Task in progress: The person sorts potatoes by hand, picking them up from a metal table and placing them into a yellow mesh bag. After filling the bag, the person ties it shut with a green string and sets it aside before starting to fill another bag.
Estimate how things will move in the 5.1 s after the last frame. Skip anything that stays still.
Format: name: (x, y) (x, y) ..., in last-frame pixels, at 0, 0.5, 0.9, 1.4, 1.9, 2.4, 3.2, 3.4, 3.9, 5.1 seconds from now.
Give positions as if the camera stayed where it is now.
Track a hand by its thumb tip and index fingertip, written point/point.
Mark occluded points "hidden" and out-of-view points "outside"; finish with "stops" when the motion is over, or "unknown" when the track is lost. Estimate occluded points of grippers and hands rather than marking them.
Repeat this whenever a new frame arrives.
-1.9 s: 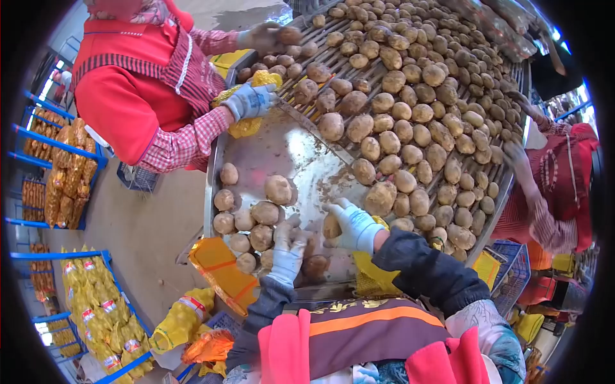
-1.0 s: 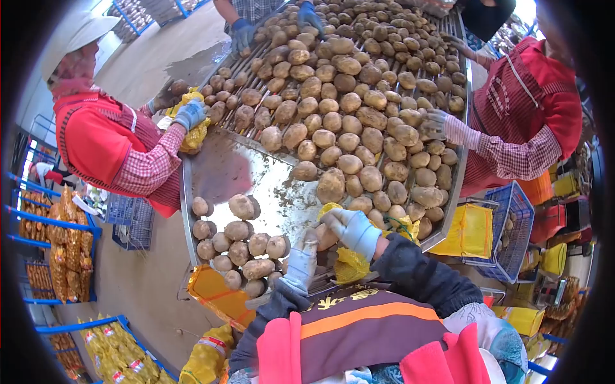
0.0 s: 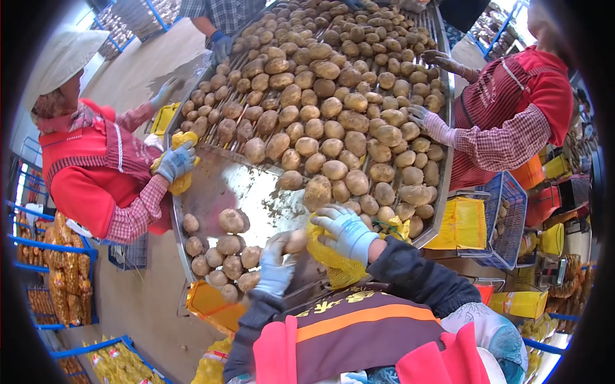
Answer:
yellow mesh bag: (338, 259) (360, 247) stops
oval tan potato: (296, 241) (287, 274) (287, 274) (287, 274) hidden hidden hidden hidden hidden hidden
left hand: (294, 255)/(287, 235) (282, 244)/(269, 228) (345, 237)/(337, 214) (341, 242)/(337, 220) (321, 241)/(298, 222) (293, 248)/(268, 230) (302, 215)/(293, 188) (283, 233)/(273, 207) (266, 242)/(243, 223) (280, 235)/(261, 215)
right hand: (323, 238)/(314, 218) (374, 187)/(374, 168) (377, 101)/(384, 91) (353, 110)/(361, 103) (315, 168)/(322, 150) (356, 171)/(361, 144) (333, 195)/(321, 177) (316, 217)/(301, 193) (300, 230)/(277, 199) (341, 183)/(343, 173)

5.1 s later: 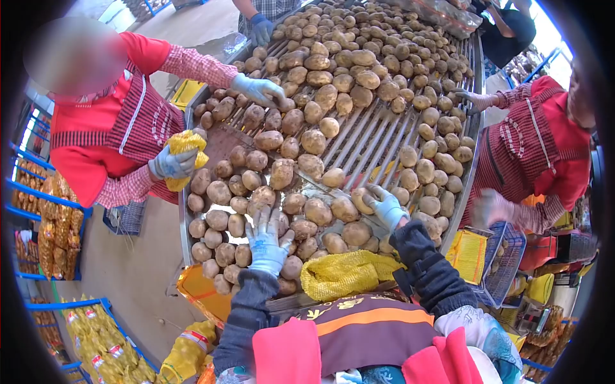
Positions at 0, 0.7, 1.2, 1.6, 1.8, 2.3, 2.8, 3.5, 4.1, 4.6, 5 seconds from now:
yellow mesh bag: (344, 274) (344, 274) (325, 278) (336, 269) (347, 236) (359, 242) (333, 230) (315, 236) (320, 239) (330, 245) (334, 246)
large round potato: (318, 211) (314, 233) (294, 234) (293, 249) (303, 255) (330, 245) hidden hidden hidden (327, 260) (327, 262)
left hand: (292, 236)/(276, 212) (328, 246)/(311, 215) (268, 229)/(304, 226) (268, 240)/(301, 237) (278, 245)/(312, 240) (304, 234)/(339, 227) (302, 212)/(331, 204) (300, 224)/(321, 216) (318, 232)/(334, 223) (331, 240)/(335, 223) (347, 261)/(347, 234)
right hand: (363, 196)/(366, 186) (331, 213)/(326, 223) (337, 286)/(326, 258) (358, 267)/(348, 254) (370, 246)/(364, 230) (361, 262)/(352, 209) (344, 249)/(342, 230) (331, 253)/(322, 231) (344, 242)/(339, 215) (349, 238)/(349, 213) (344, 245)/(340, 221)

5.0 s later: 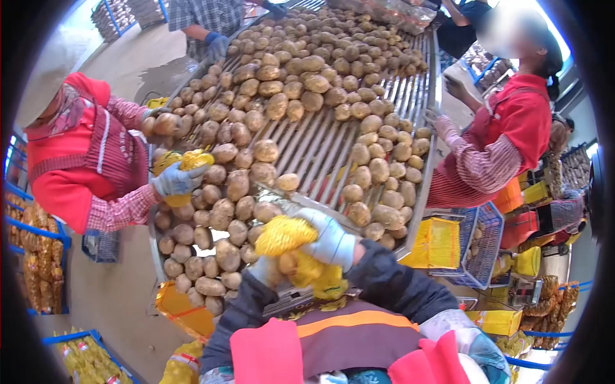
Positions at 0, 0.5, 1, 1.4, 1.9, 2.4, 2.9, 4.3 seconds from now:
yellow mesh bag: (293, 246) (323, 228) (274, 238) (332, 224) (278, 235) (309, 241) (284, 247) (321, 237)
large round potato: (288, 262) (276, 235) (259, 230) (246, 225) (260, 234) (275, 244) hidden (277, 242)
left hand: (305, 257)/(303, 231) (251, 228)/(278, 222) (269, 232)/(277, 219) (220, 220)/(248, 214) (252, 228)/(271, 216) (245, 230)/(284, 230) (268, 232)/(286, 224) (254, 225)/(278, 224)
right hand: (299, 241)/(291, 218) (324, 203)/(319, 192) (283, 243)/(270, 220) (336, 202)/(334, 190) (296, 243)/(287, 211) (299, 221)/(297, 202) (293, 249)/(284, 225) (324, 219)/(320, 204)

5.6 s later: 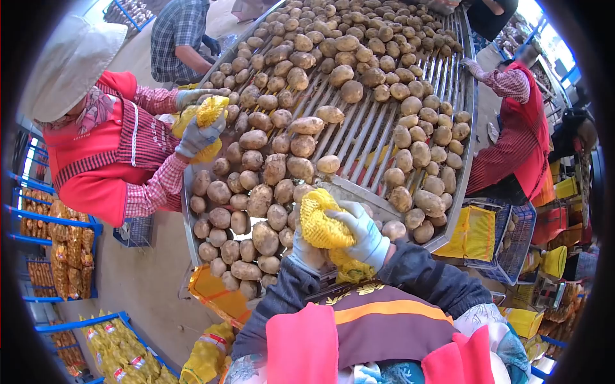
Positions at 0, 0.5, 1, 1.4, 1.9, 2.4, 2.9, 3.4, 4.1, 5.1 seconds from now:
yellow mesh bag: (326, 227) (326, 221) (315, 232) (322, 234) (353, 229) (360, 250) (331, 241) (334, 243) (312, 256) (318, 247)
large round potato: hidden hidden hidden hidden (311, 248) (327, 239) (448, 233) (472, 251) hidden hidden
left hand: (291, 215)/(319, 206) (290, 208)/(314, 198) (296, 211)/(317, 201) (322, 224)/(325, 209) (290, 220)/(321, 227) (304, 214)/(329, 216) (379, 262)/(382, 238) (373, 257)/(376, 245) (338, 263)/(339, 244) (347, 239)/(337, 228)
right hand: (344, 233)/(334, 208) (347, 233)/(337, 208) (340, 233)/(323, 212) (334, 233)/(324, 212) (359, 224)/(354, 203) (355, 256)/(362, 205) (471, 224)/(449, 217) (487, 251)/(476, 245) (365, 248)/(366, 226) (423, 70)/(430, 70)

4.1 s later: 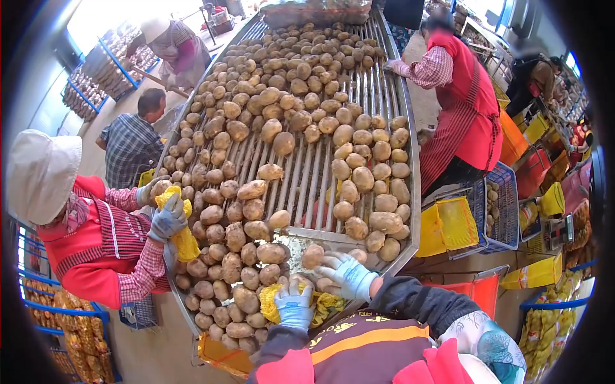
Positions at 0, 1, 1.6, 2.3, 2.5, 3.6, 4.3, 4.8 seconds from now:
left hand: (315, 303)/(310, 286) (317, 280)/(304, 273) (316, 279)/(302, 269) (316, 278)/(302, 270) (313, 284)/(303, 276) (315, 276)/(302, 268) stops
right hand: (330, 285)/(323, 266) (346, 93)/(355, 89) (308, 105)/(310, 104) (264, 88)/(264, 81) (261, 86)/(262, 88) (243, 172)/(244, 165) (291, 111)/(292, 100) (286, 176)/(283, 157)

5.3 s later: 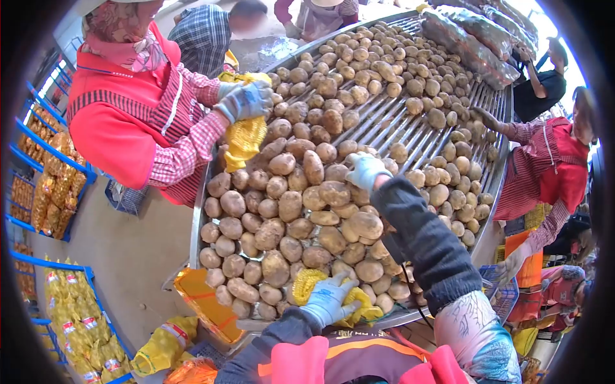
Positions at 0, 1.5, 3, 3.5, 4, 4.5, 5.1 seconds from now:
yellow mesh bag: (322, 292) (343, 303) (344, 298) (421, 270) (432, 265) (396, 278) (364, 291)
large oblong potato: hidden hidden (376, 233) (378, 230) (373, 252) (356, 278) hidden
left hand: (357, 303)/(355, 282) (349, 301)/(354, 285) (348, 279)/(345, 262) (379, 250)/(379, 217) (367, 236)/(378, 232) (344, 263)/(368, 263) (351, 269)/(369, 270)
right hand: (346, 172)/(353, 161) (471, 319)/(464, 294) (330, 330)/(353, 284) (413, 282)/(422, 259) (423, 277)/(437, 257) (395, 284)/(410, 263) (370, 298)/(379, 276)

